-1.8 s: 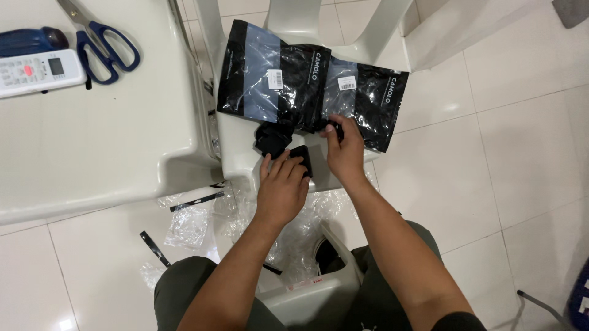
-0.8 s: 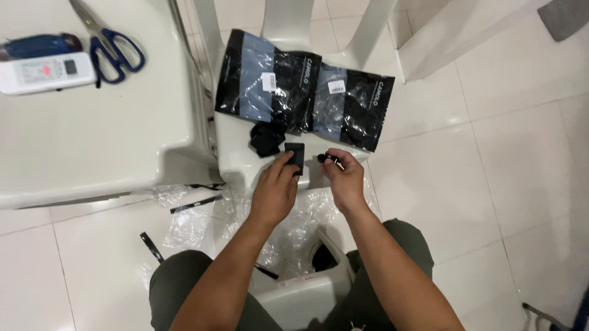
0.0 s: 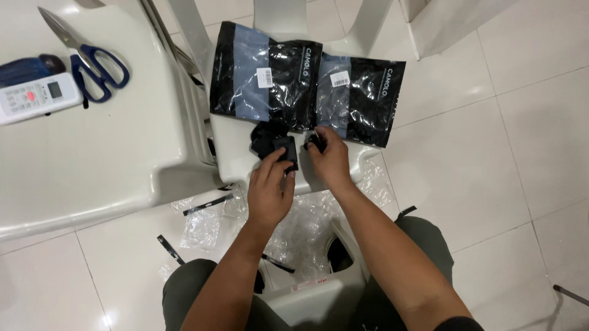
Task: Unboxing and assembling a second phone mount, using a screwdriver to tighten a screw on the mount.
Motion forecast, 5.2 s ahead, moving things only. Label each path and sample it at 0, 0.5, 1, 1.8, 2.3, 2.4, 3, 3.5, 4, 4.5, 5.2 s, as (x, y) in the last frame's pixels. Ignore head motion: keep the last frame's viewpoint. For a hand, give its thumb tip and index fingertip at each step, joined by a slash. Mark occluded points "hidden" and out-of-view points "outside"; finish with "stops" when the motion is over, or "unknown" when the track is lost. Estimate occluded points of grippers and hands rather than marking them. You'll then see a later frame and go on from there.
black rectangular phone clamp: (286, 153) (291, 159) (324, 166) (319, 161) (311, 165) (300, 169) (302, 179) (291, 181) (273, 179) (288, 218) (304, 317)
small black mount adapter: (314, 141) (305, 144) (297, 137) (297, 137) (297, 137) (297, 137) (297, 137) (297, 137) (298, 137) (321, 207) (354, 291)
black clip mount base: (266, 139) (266, 139) (266, 139) (269, 160) (272, 136) stops
left hand: (290, 172)/(291, 166) (293, 177)/(295, 170) (311, 188)/(317, 182) (285, 167)/(268, 157) (310, 171)/(302, 140) (302, 170)/(297, 147) (309, 202)/(308, 162) (301, 186)/(301, 166) (283, 177)/(282, 163) (305, 221)/(293, 191) (304, 328)/(301, 261)
right hand: (308, 144)/(314, 128) (305, 153)/(306, 132) (320, 174)/(317, 166) (323, 165)/(319, 154) (320, 167)/(313, 164) (311, 173)/(302, 168) (313, 179)/(313, 176) (312, 173)/(314, 160) (295, 143)/(306, 138) (312, 212)/(327, 204) (351, 289)/(358, 271)

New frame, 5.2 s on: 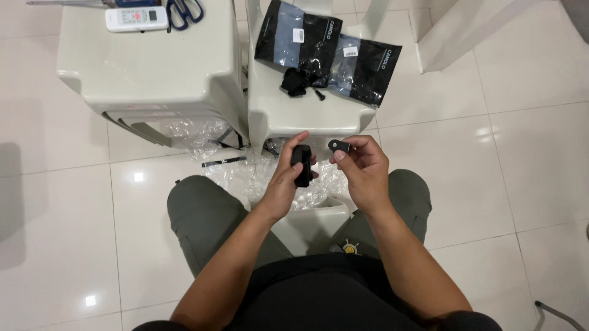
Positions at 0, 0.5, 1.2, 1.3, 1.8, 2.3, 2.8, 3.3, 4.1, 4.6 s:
black rectangular phone clamp: (302, 165) (286, 150) (304, 160) (304, 166) (312, 183) (305, 187) (301, 193) (300, 198) (308, 194) (311, 199)
small black mount adapter: (339, 146) (349, 146) (338, 168) (338, 171) (340, 177) (339, 180) (338, 188) (333, 198) (337, 195) (337, 202)
left hand: (302, 160)/(305, 133) (281, 137)/(274, 130) (321, 175)/(282, 125) (327, 185)/(305, 143) (334, 201)/(323, 164) (325, 205)/(315, 175) (325, 209)/(312, 180) (326, 222)/(316, 185) (329, 214)/(324, 180) (329, 217)/(324, 181)
right hand: (337, 153)/(343, 143) (346, 149)/(350, 138) (329, 168)/(328, 151) (328, 171)/(325, 156) (332, 179)/(334, 165) (347, 183)/(337, 169) (336, 196)/(339, 176) (331, 203)/(334, 186) (336, 199)/(335, 185) (337, 207)/(335, 195)

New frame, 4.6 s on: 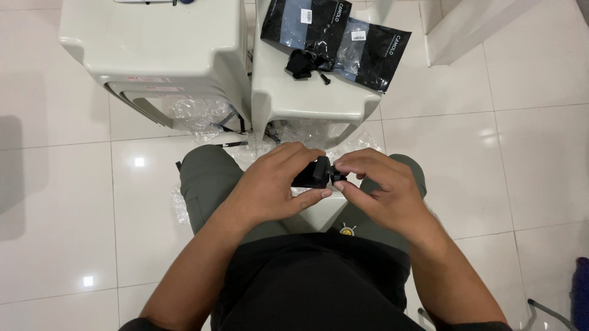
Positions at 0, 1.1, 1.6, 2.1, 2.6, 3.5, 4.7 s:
black rectangular phone clamp: (311, 173) (318, 178) (312, 181) (309, 181) (305, 186) (297, 170) (307, 186)
small black mount adapter: (337, 175) (339, 180) (335, 184) (333, 180) (334, 186) (340, 183) (329, 186)
left hand: (328, 192)/(325, 155) (329, 197)/(325, 158) (334, 203)/(327, 161) (324, 197)/(322, 158) (323, 206)/(318, 161) (292, 156)/(307, 161) (322, 198)/(310, 166)
right hand: (336, 182)/(336, 170) (340, 187)/(339, 174) (336, 192)/(336, 180) (336, 187)/(337, 179) (338, 195)/(338, 187) (342, 187)/(346, 176) (331, 191)/(332, 188)

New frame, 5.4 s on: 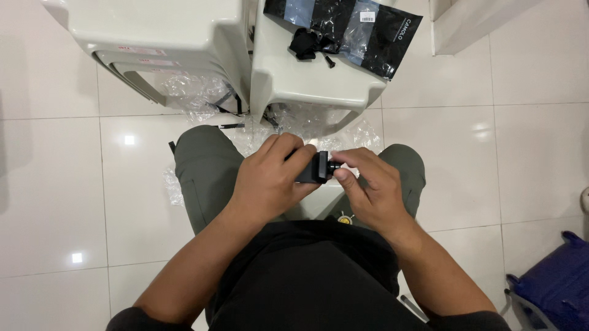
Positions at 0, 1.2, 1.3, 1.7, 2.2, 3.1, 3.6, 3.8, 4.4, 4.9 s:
left hand: (322, 174)/(313, 149) (316, 181)/(313, 150) (316, 180)/(314, 151) (315, 181)/(312, 151) (316, 180)/(312, 150) (316, 177)/(313, 151) (318, 183)/(316, 155) (321, 184)/(317, 156) (322, 188)/(320, 157) (323, 184)/(326, 153)
right hand: (337, 167)/(333, 156) (331, 182)/(339, 153) (334, 174)/(333, 159) (330, 180)/(332, 162) (331, 180)/(333, 161) (332, 182)/(332, 157) (332, 180)/(334, 163) (334, 176)/(333, 170) (332, 181)/(335, 172) (338, 177)/(340, 173)

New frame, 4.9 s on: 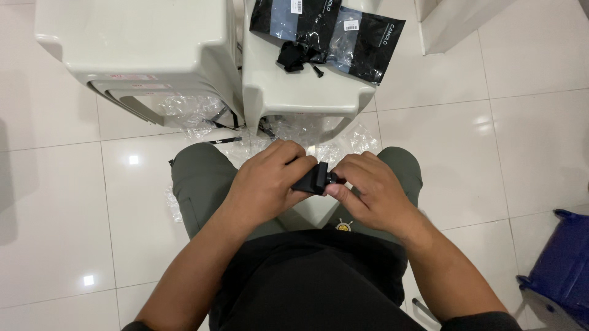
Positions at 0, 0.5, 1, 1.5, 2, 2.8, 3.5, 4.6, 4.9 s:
black rectangular phone clamp: (311, 179) (293, 171) (296, 192) (297, 180) (305, 175) (301, 187) (304, 187) (312, 197) (312, 194)
small black mount adapter: (333, 179) (313, 177) (318, 203) (331, 179) (338, 176) (317, 187) (316, 188) (327, 200) (329, 197)
left hand: (315, 194)/(315, 163) (314, 192)/(310, 170) (317, 225)/(321, 187) (303, 202)/(303, 152) (296, 191)/(298, 151) (317, 201)/(303, 171) (315, 198)/(299, 175) (327, 218)/(317, 184) (328, 213)/(320, 179)
right hand: (328, 186)/(331, 182) (351, 181)/(348, 167) (312, 225)/(312, 183) (330, 189)/(326, 169) (332, 183)/(333, 169) (316, 194)/(319, 181) (313, 199)/(316, 187) (322, 211)/(330, 196) (325, 207)/(334, 190)

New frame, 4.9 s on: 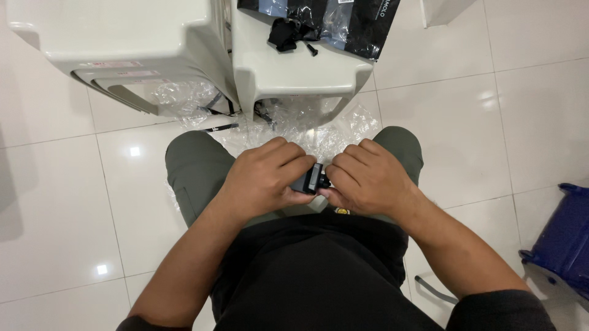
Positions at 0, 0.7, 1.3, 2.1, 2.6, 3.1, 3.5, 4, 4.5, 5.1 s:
black rectangular phone clamp: (307, 178) (307, 182) (302, 178) (298, 171) (299, 175) (297, 168) (292, 152) (292, 144) (294, 142) (291, 155)
small black mount adapter: (325, 181) (326, 184) (321, 179) (318, 172) (316, 176) (317, 168) (320, 168) (303, 170) (311, 165) (314, 165)
left hand: (324, 198)/(315, 162) (326, 201)/(317, 167) (318, 195)/(311, 165) (319, 186)/(310, 157) (312, 189)/(305, 163) (307, 189)/(307, 153) (290, 164)/(279, 117) (283, 142)/(280, 107) (286, 141)/(280, 110) (291, 152)/(287, 147)
right hand: (321, 191)/(331, 174) (322, 194)/(332, 182) (316, 189)/(324, 178) (314, 185)/(323, 162) (311, 185)/(319, 170) (314, 171)/(317, 173) (313, 174)/(321, 174) (322, 161)/(315, 160) (306, 172)/(317, 165) (309, 170)/(319, 157)

